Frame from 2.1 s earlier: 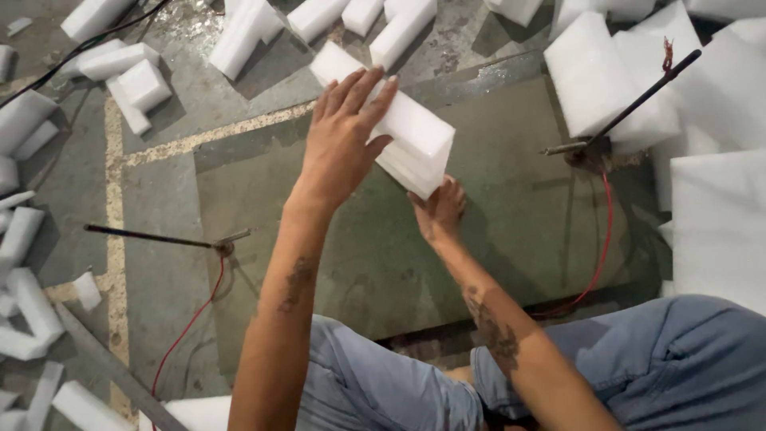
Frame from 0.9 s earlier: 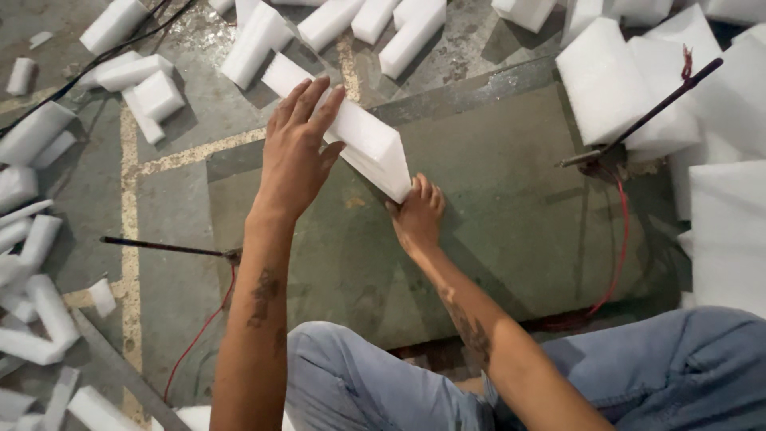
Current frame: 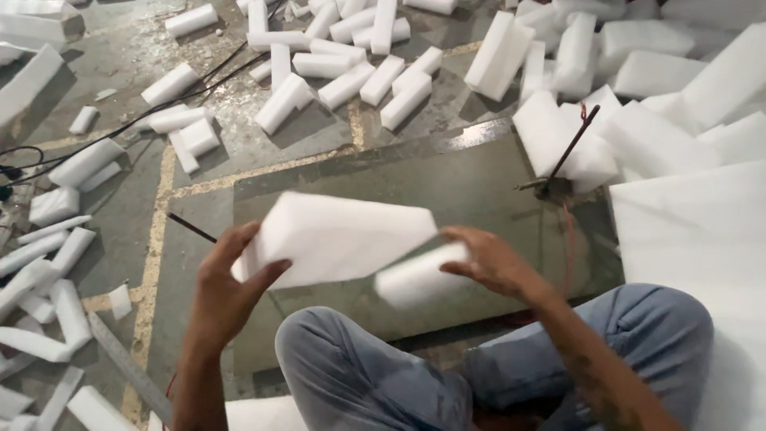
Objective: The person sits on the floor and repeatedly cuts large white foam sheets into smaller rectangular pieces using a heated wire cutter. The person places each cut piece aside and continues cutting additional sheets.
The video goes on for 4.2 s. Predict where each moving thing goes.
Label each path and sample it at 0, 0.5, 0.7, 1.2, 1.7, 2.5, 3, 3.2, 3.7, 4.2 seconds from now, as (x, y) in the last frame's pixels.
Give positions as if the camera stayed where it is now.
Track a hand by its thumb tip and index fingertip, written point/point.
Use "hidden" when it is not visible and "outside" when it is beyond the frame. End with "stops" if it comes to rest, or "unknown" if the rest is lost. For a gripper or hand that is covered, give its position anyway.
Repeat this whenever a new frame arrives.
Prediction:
white foam block: (341, 237) (369, 259) (396, 267) (505, 244) (483, 233) (458, 201) (439, 187) (433, 182) (412, 174) (393, 165)
small white foam strip: (421, 275) (347, 23) hidden hidden hidden hidden hidden hidden hidden hidden
left hand: (290, 267)/(267, 226) (363, 278)/(355, 233) (402, 279)/(403, 236) (462, 269)/(443, 225) (478, 283)/(450, 239) (473, 278)/(449, 239) (469, 273)/(442, 236) (469, 272)/(439, 236) (458, 258)/(426, 231) (438, 243)/(417, 225)
right hand: (442, 269)/(448, 232) (452, 186)/(467, 127) (439, 290)/(436, 242) (513, 281)/(535, 262) (488, 268)/(505, 255) (464, 232)/(479, 222) (447, 218)/(462, 210) (441, 216)/(457, 208) (419, 206)/(438, 198) (399, 196)/(416, 183)

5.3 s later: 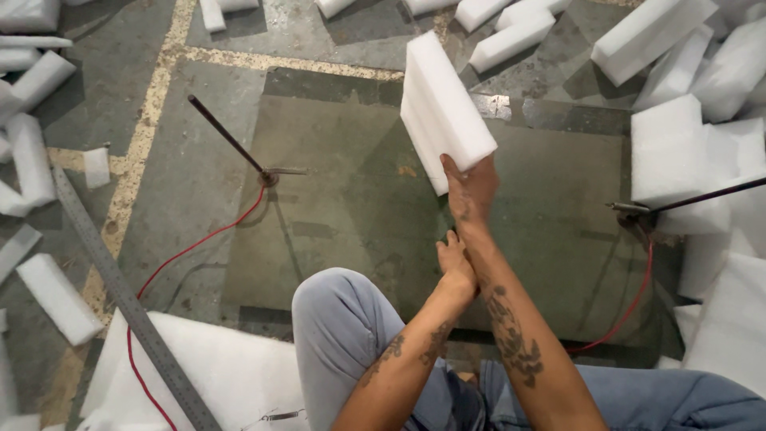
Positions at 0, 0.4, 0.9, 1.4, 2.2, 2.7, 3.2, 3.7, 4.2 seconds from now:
white foam block: (443, 110) (439, 108) (503, 85) (665, 259) (606, 316) (575, 285) (561, 255) (550, 220) (500, 185)
left hand: (478, 278)/(473, 238) (474, 274)/(468, 243) (488, 246)/(464, 227) (525, 302)/(526, 282) (598, 307)/(654, 249) (573, 297)/(610, 278) (567, 270)/(597, 246) (547, 229)/(572, 203) (508, 191)/(530, 163)
right hand: (441, 157)/(469, 143) (435, 155)/(465, 140) (502, 137)/(528, 125) (670, 315)/(661, 291) (583, 339)/(597, 319) (539, 312)/(561, 308) (523, 285)/(546, 284) (525, 257)/(552, 256) (479, 225)/(507, 224)

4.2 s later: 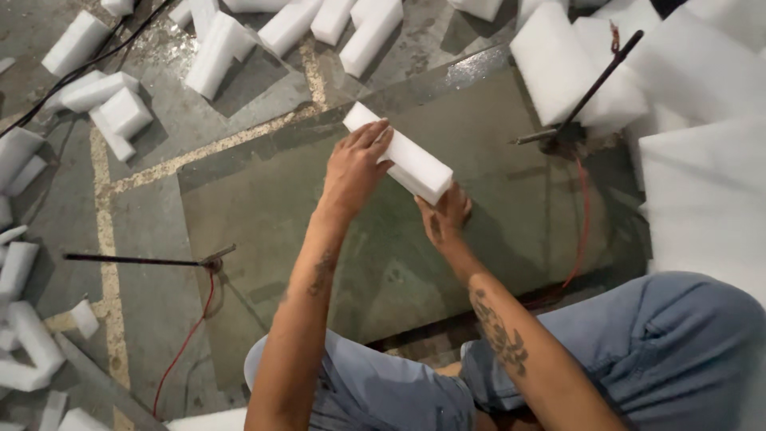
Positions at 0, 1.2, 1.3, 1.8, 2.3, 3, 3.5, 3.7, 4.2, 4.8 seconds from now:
white foam block: (399, 156) (330, 157) (326, 154) (358, 263) (373, 314) (461, 255) (470, 246) (464, 238) (452, 213) (428, 195)
left hand: (389, 164)/(391, 129) (315, 162)/(319, 124) (309, 159)/(314, 125) (319, 287)/(310, 245) (350, 342)/(328, 309) (443, 275)/(458, 238) (459, 273)/(466, 233) (464, 269)/(459, 228) (455, 242)/(443, 204) (429, 210)/(414, 182)
right hand: (415, 197)/(442, 182) (365, 208)/(399, 178) (371, 227)/(403, 194) (415, 287)/(446, 228) (523, 191)/(541, 165) (487, 297)/(508, 266) (487, 287)/(517, 257) (478, 275)/(509, 252) (462, 253)/(482, 237) (441, 230)/(461, 215)

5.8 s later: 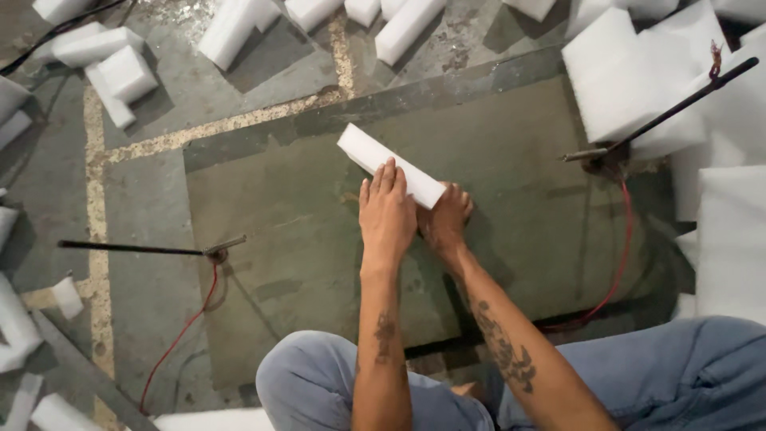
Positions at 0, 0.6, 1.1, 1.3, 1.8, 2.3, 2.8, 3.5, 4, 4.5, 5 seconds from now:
white foam block: (390, 166) (366, 164) (361, 165) (360, 164) (350, 163) (349, 119) (559, 214) outside outside hidden hidden
small white foam strip: hidden hidden hidden hidden hidden hidden (465, 271) outside outside hidden hidden
left hand: (407, 198)/(397, 168) (397, 196)/(377, 168) (391, 196)/(371, 169) (389, 195)/(369, 169) (378, 191)/(358, 165) (357, 188)/(325, 174) (449, 272)/(451, 240) (432, 169)/(390, 145) (392, 233)/(375, 211) (403, 260)/(387, 242) (412, 247)/(392, 239)
right hand: (415, 200)/(438, 186) (396, 196)/(421, 183) (392, 196)/(416, 183) (392, 197)/(416, 178) (397, 267)/(406, 237) (378, 159)/(391, 117) (604, 268)/(569, 252) (490, 373)/(490, 318) (452, 390)/(442, 336) (459, 415)/(467, 354) outside

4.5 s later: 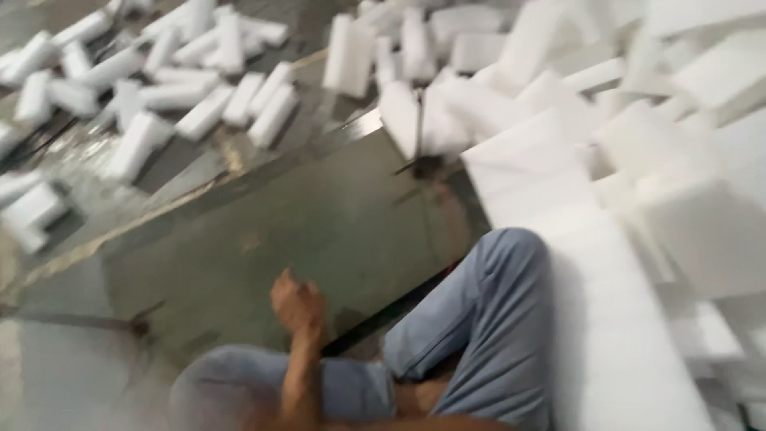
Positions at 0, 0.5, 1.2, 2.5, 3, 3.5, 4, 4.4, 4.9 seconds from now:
large white foam sheet: hidden outside (765, 330) (461, 126) (336, 123) (360, 116) (387, 119) (428, 103) (466, 93)
left hand: (304, 286)/(290, 273) (315, 279)/(300, 277) (332, 272)/(320, 266) (349, 299)/(336, 289) (320, 280)/(302, 270) (334, 197)/(305, 148) (339, 226)/(322, 172) (344, 222)/(331, 167) (373, 200)/(358, 143)
right hand: (302, 330)/(298, 279) (612, 326)/(671, 309) (715, 343)/outside (419, 183)/(455, 157) (384, 263)/(405, 225) (394, 268)/(414, 240) (398, 277)/(413, 249) (405, 283)/(417, 261) (422, 270)/(445, 249)

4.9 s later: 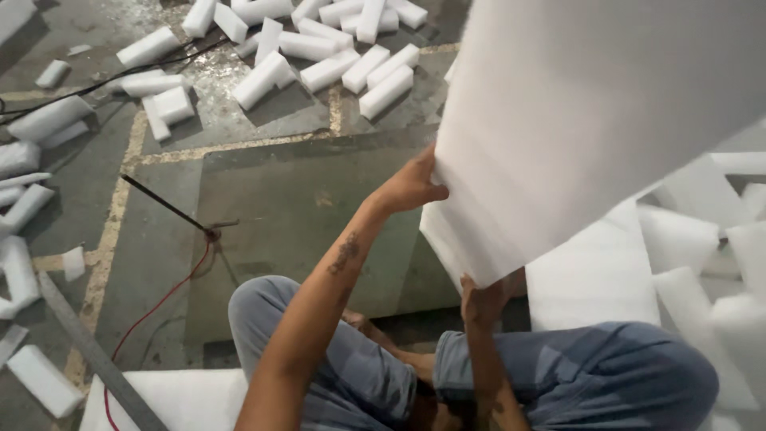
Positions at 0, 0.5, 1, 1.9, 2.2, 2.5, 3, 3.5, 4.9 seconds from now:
large white foam sheet: (569, 114) (541, 76) (535, 79) (487, 82) (460, 73) (427, 75) (334, 85) (303, 86) (236, 103)
left hand: (441, 190)/(445, 134) (424, 181)/(431, 131) (418, 171)/(427, 121) (383, 133)/(387, 92) (359, 122)/(362, 79) (336, 118)/(336, 79) (297, 115)/(301, 84) (275, 112)/(278, 84) (187, 169)/(198, 169)
right hand: (462, 274)/(491, 262) (455, 264)/(474, 257) (446, 263)/(481, 258) (417, 236)/(435, 225) (399, 226)/(417, 207) (390, 219)/(416, 206) (357, 215)/(387, 205) (342, 205)/(370, 197) (431, 265)/(438, 225)

